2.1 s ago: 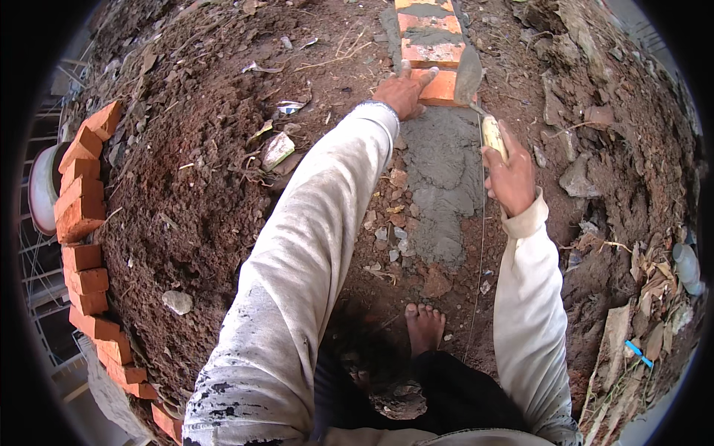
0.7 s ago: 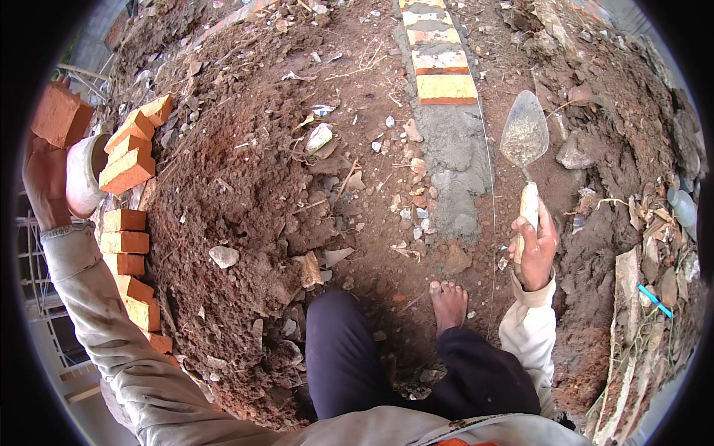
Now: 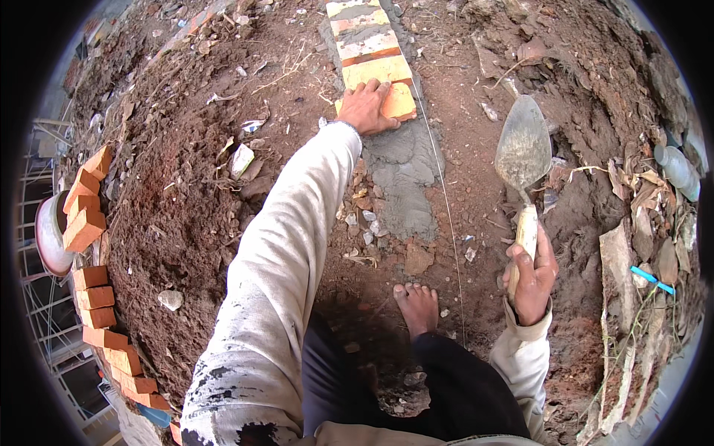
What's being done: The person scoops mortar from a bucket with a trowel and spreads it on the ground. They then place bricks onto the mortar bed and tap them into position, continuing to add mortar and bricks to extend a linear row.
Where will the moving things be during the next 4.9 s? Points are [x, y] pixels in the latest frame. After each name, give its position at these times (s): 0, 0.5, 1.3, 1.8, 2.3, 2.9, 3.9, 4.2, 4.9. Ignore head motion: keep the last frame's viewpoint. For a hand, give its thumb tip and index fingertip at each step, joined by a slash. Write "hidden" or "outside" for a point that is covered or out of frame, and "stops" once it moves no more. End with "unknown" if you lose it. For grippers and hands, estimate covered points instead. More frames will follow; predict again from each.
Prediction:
steel trowel with pale handle: [524, 184] [490, 171] [421, 117] [412, 122] [413, 121] [411, 125] [409, 122] [454, 158] [419, 163]
orange clay brick: [379, 104] [383, 112] stops
left hand: [396, 126]/[384, 82] [403, 134]/[391, 90] [376, 135]/[380, 110] [372, 136]/[380, 110] [372, 135]/[381, 109] [377, 136]/[385, 109] [376, 130]/[371, 104] [326, 110]/[316, 87] [89, 230]/[77, 216]
right hand: [519, 248]/[531, 220] [493, 232]/[505, 204] [439, 162]/[447, 132] [434, 163]/[439, 136] [435, 167]/[443, 140] [434, 166]/[439, 141] [439, 162]/[443, 138] [448, 211]/[455, 183] [425, 220]/[428, 196]

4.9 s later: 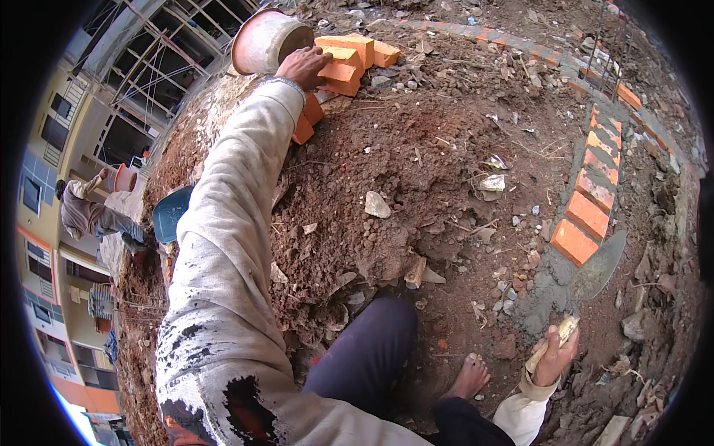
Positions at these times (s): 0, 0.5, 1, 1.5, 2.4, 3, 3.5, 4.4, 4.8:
steel trowel with pale handle: [580, 294] [591, 315] [606, 362] [595, 356] [590, 356] [557, 318] [563, 311] [563, 301] [563, 303]
orange clay brick: [335, 75] [430, 57] [508, 283] [559, 265] [555, 277] stops
left hand: [325, 80]/[326, 59] [340, 22]/[431, 33] [491, 256]/[538, 266] [553, 284]/[570, 264] [550, 297]/[566, 279] [537, 286]/[555, 270] [532, 283]/[553, 273] stops
right hand: [556, 327]/[565, 316] [568, 341]/[575, 332] [581, 378]/[588, 371] [568, 377]/[576, 372] [562, 379]/[572, 372] [543, 359]/[560, 344] [548, 351]/[564, 334] [553, 339]/[565, 326] [552, 341]/[565, 328]

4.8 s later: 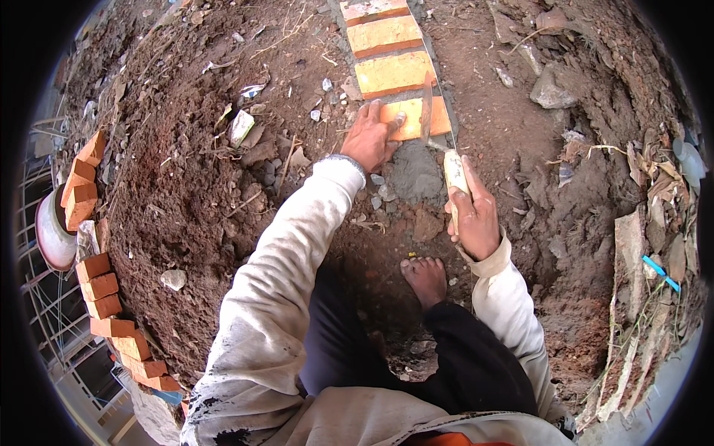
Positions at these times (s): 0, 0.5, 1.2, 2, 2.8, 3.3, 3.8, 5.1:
steel trowel with pale handle: [434, 143] [433, 145] [443, 235] [522, 242] [475, 146] [475, 101] [462, 79] [437, 30]
left hand: [391, 146]/[403, 116] [398, 143]/[407, 111] [364, 145]/[363, 137] [313, 326]/[312, 309] outside outside outside outside
right hand: [459, 193]/[466, 162] [458, 195]/[465, 165] [454, 259]/[451, 251] [535, 275]/[535, 267] [480, 176]/[485, 174] [475, 124]/[475, 128] [469, 105]/[470, 108] [441, 44]/[444, 45]

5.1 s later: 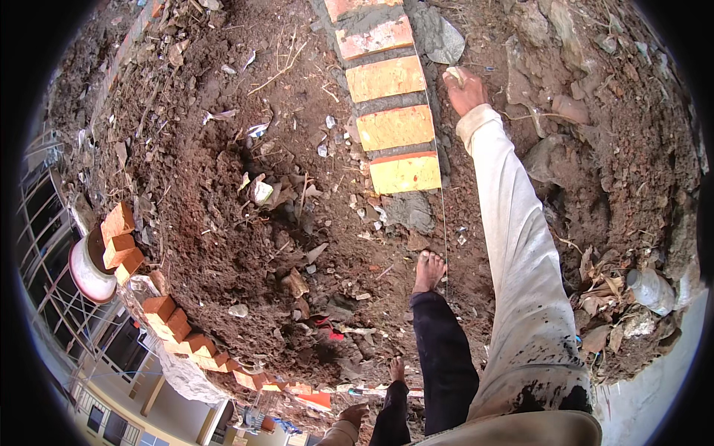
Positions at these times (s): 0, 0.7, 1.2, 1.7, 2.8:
steel trowel with pale handle: [446, 55] [466, 100] [422, 296] [411, 245] [435, 223]
left hand: [364, 408]/[366, 404] [365, 407]/[368, 403] [378, 413]/[379, 408] [368, 403]/[369, 397] [341, 391]/[341, 385]
right hand: [447, 75]/[451, 72] [470, 128]/[468, 123] [444, 300]/[435, 299] [426, 285]/[430, 265] [424, 252]/[439, 243]

